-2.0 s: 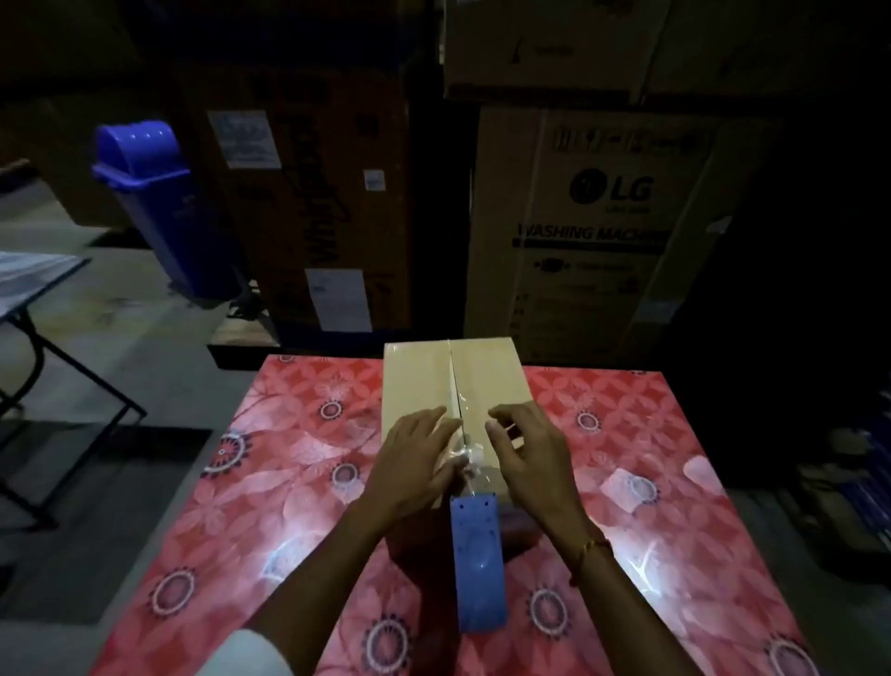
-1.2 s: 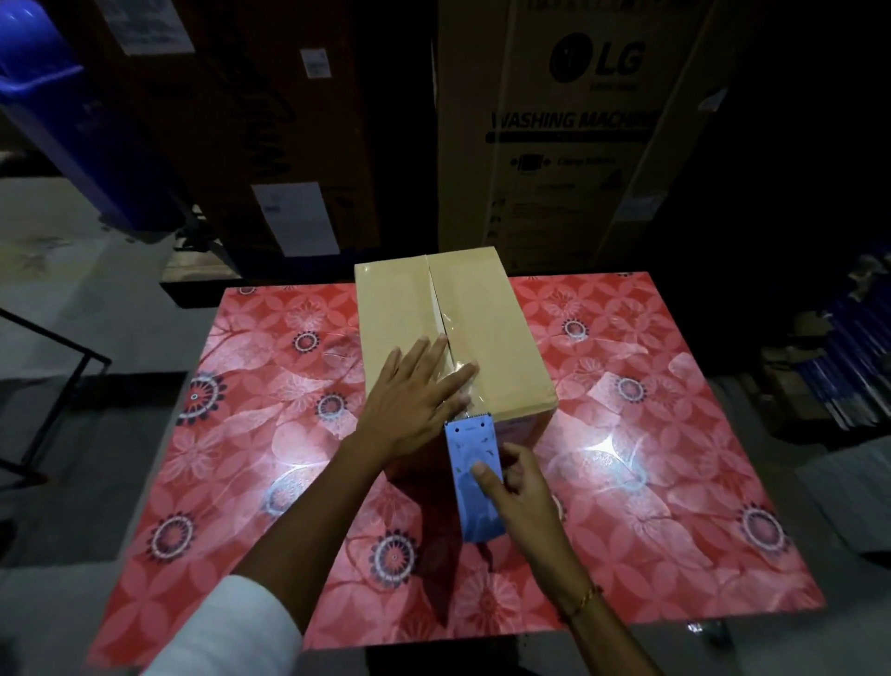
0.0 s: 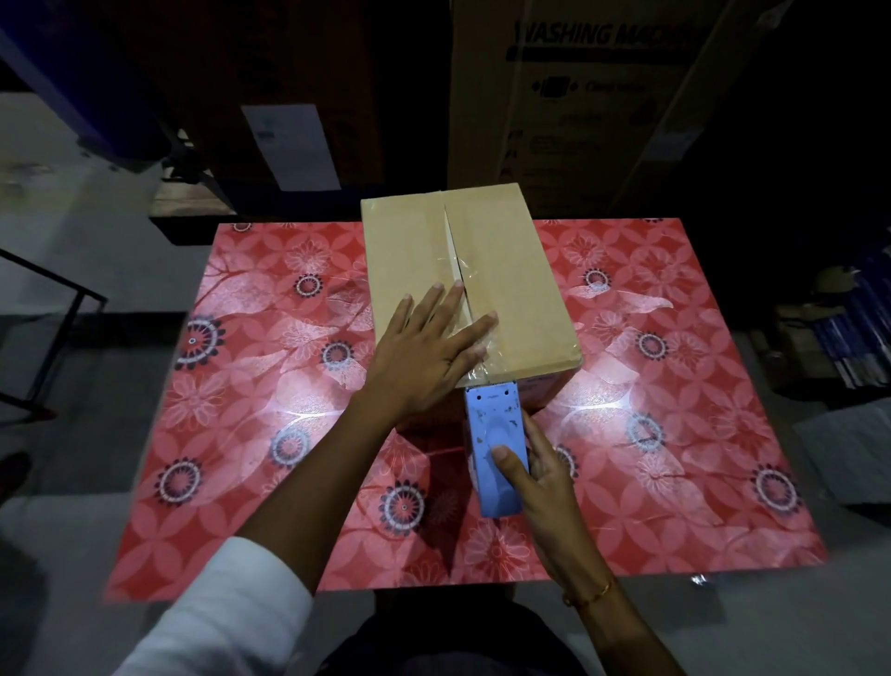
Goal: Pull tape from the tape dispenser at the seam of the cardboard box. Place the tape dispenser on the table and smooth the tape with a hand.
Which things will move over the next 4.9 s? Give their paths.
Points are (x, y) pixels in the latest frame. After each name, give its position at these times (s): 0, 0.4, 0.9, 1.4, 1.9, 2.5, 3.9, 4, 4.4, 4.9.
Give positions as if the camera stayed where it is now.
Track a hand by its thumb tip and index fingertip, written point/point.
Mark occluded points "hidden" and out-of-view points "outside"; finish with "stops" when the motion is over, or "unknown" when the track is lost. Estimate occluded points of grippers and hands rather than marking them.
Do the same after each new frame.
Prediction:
blue tape dispenser with clear tape roll: (497, 450) (500, 468) (508, 491) (509, 514) (507, 508) (531, 527) (607, 488) (608, 481) (607, 476) (642, 484)
left hand: (478, 347)/(488, 308) (480, 348)/(489, 308) (479, 348)/(488, 307) (479, 349)/(491, 308) (487, 358)/(489, 307) (496, 374)/(495, 318) (438, 373)/(430, 303) (439, 368)/(429, 299) (450, 365)/(431, 298) (466, 366)/(431, 299)
right hand: (493, 450)/(505, 407) (495, 463)/(508, 424) (502, 488)/(509, 444) (504, 508)/(511, 463) (499, 484)/(497, 456) (514, 456)/(504, 479) (589, 427)/(580, 459) (593, 424)/(597, 462) (589, 408)/(587, 405) (488, 377)/(490, 371)

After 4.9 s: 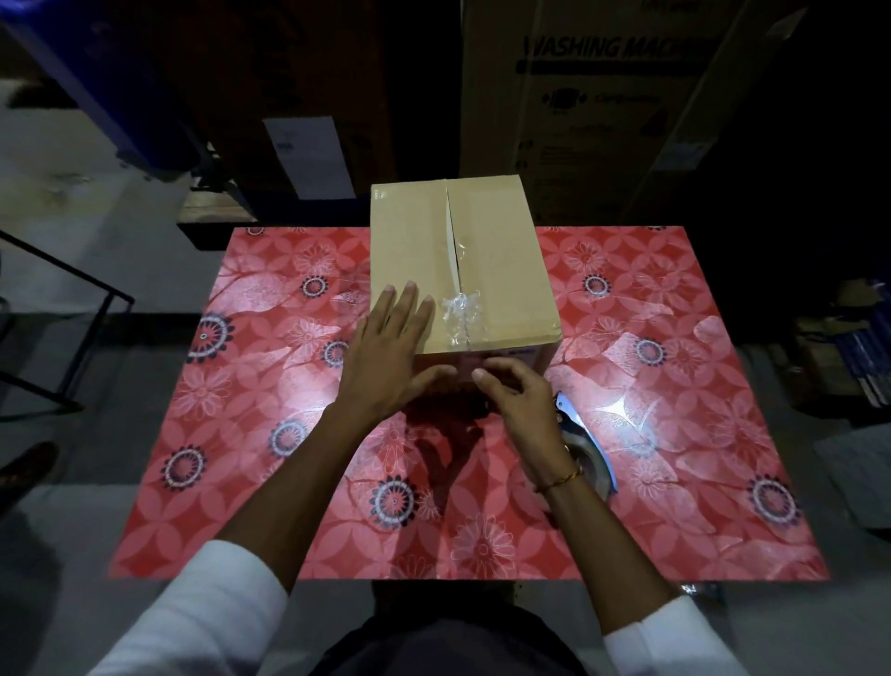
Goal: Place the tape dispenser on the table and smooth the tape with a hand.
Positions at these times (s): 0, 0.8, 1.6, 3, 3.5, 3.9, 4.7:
left hand: (455, 363)/(424, 299) (473, 352)/(422, 284) (469, 358)/(419, 285) (429, 363)/(419, 277) (459, 354)/(416, 278) (461, 348)/(421, 277) (444, 358)/(421, 290)
right hand: (476, 374)/(479, 368) (480, 367)/(475, 375) (479, 372)/(480, 385) (458, 367)/(480, 306) (465, 350)/(481, 306) (473, 352)/(480, 307) (477, 365)/(480, 308)

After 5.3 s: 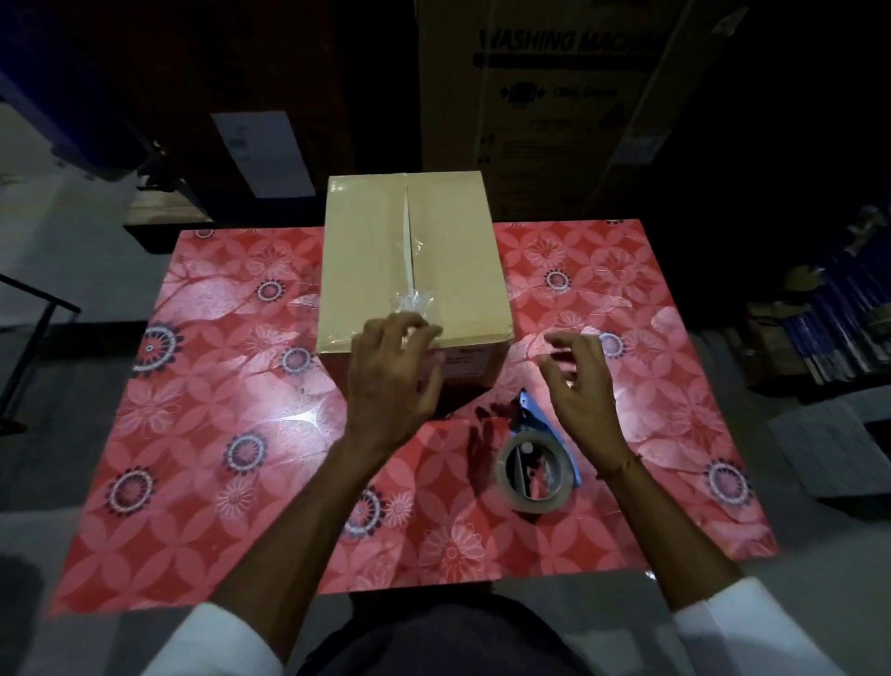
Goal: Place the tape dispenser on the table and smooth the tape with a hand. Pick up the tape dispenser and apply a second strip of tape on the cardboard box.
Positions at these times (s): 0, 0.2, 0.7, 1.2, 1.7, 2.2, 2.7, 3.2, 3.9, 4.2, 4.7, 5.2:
blue tape dispenser with clear tape roll: (535, 459) (535, 459) (548, 452) (544, 318) (477, 302) (482, 341) (389, 300) (380, 311) (386, 297) (387, 297) (393, 293) (406, 298)
small brown cardboard box: (414, 282) (414, 282) (414, 282) (406, 265) (411, 279) (418, 313) (423, 306) stops
left hand: (438, 352)/(432, 328) (470, 410)/(474, 404) (492, 403)/(499, 398) (382, 279)/(356, 253) (369, 305)/(352, 273) (369, 358)/(358, 329) (383, 256)/(411, 286) (390, 277)/(405, 297) (405, 268)/(422, 268) (410, 262)/(427, 268) (425, 278)/(427, 256) (419, 258)/(438, 273)
right hand: (542, 359)/(540, 341) (548, 431)/(548, 403) (535, 442)/(531, 434) (539, 324)/(524, 314) (496, 308)/(481, 300) (506, 339)/(493, 328) (424, 307)/(407, 303) (454, 261)/(451, 238) (418, 245)/(411, 247) (424, 242)/(416, 250) (424, 220)/(420, 232) (421, 228)/(422, 243)

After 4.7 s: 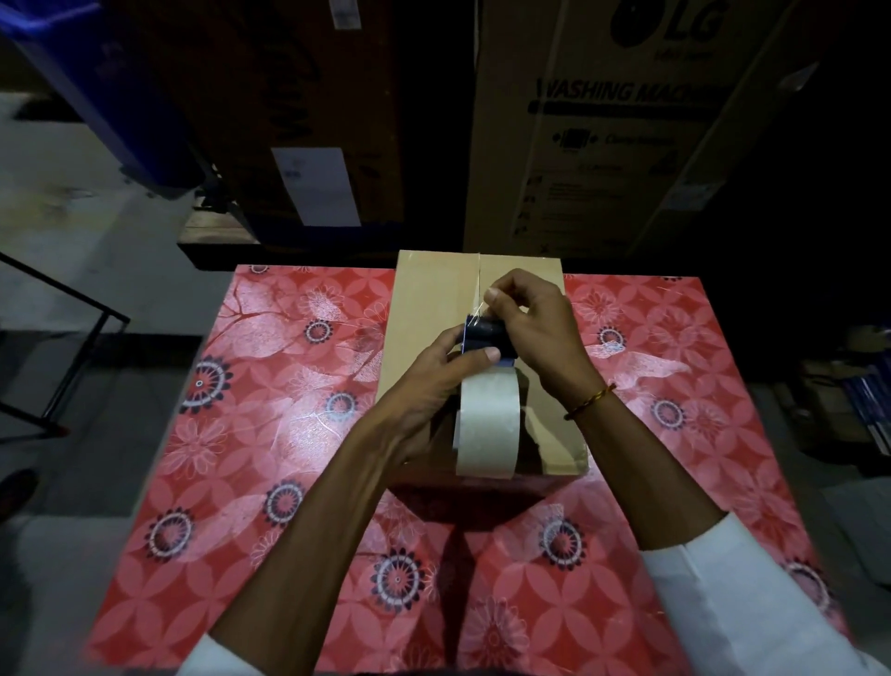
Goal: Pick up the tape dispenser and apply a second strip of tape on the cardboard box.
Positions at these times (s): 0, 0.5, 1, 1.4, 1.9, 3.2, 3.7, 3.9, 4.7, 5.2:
left hand: (497, 356)/(496, 328) (491, 334)/(506, 346) (485, 314)/(485, 323) (484, 317)/(491, 320) (486, 313)/(490, 320) (481, 322)/(485, 321) (484, 323)/(487, 321) (483, 323)/(486, 322) (479, 322)/(483, 319) (477, 319)/(483, 316)
right hand: (494, 290)/(489, 301) (489, 296)/(488, 310) (493, 297)/(491, 320) (507, 289)/(496, 313) (517, 331)/(510, 334) (518, 335)/(521, 323) (524, 339)/(519, 332) (522, 338)/(516, 330) (512, 324)/(510, 321) (513, 326)/(512, 312)

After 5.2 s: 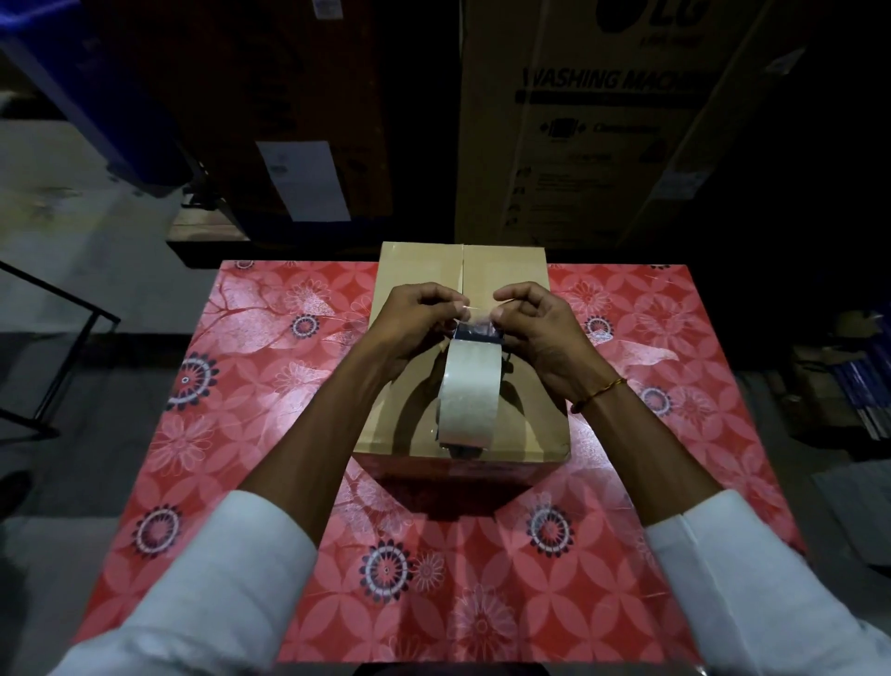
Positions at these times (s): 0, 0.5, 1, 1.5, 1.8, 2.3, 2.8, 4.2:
left hand: (458, 308)/(465, 305) (494, 312)/(480, 322) (470, 305)/(477, 316) (471, 309)/(474, 320) (477, 307)/(478, 317) (488, 306)/(484, 320) (472, 306)/(474, 321) (484, 330)/(482, 350)
right hand: (495, 315)/(493, 301) (496, 314)/(496, 302) (496, 313)/(493, 302) (491, 317)/(490, 304) (495, 317)/(490, 304) (499, 310)/(493, 300) (496, 308)/(489, 320) (527, 329)/(526, 312)

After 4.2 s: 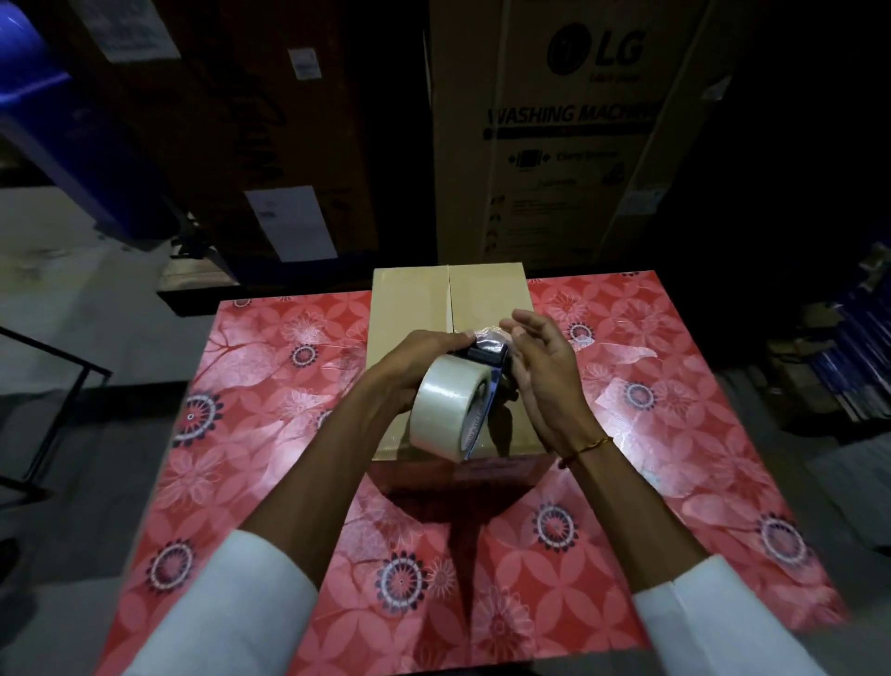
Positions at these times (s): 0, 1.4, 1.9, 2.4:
blue tape dispenser with clear tape roll: (461, 399) (632, 414) (656, 434) (649, 460)
left hand: (474, 336)/(475, 356) (604, 336)/(612, 341) (637, 351)/(634, 378) (617, 436)/(628, 413)
right hand: (513, 333)/(511, 317) (656, 401)/(630, 389) (679, 419)/(663, 410) (664, 442)/(655, 437)

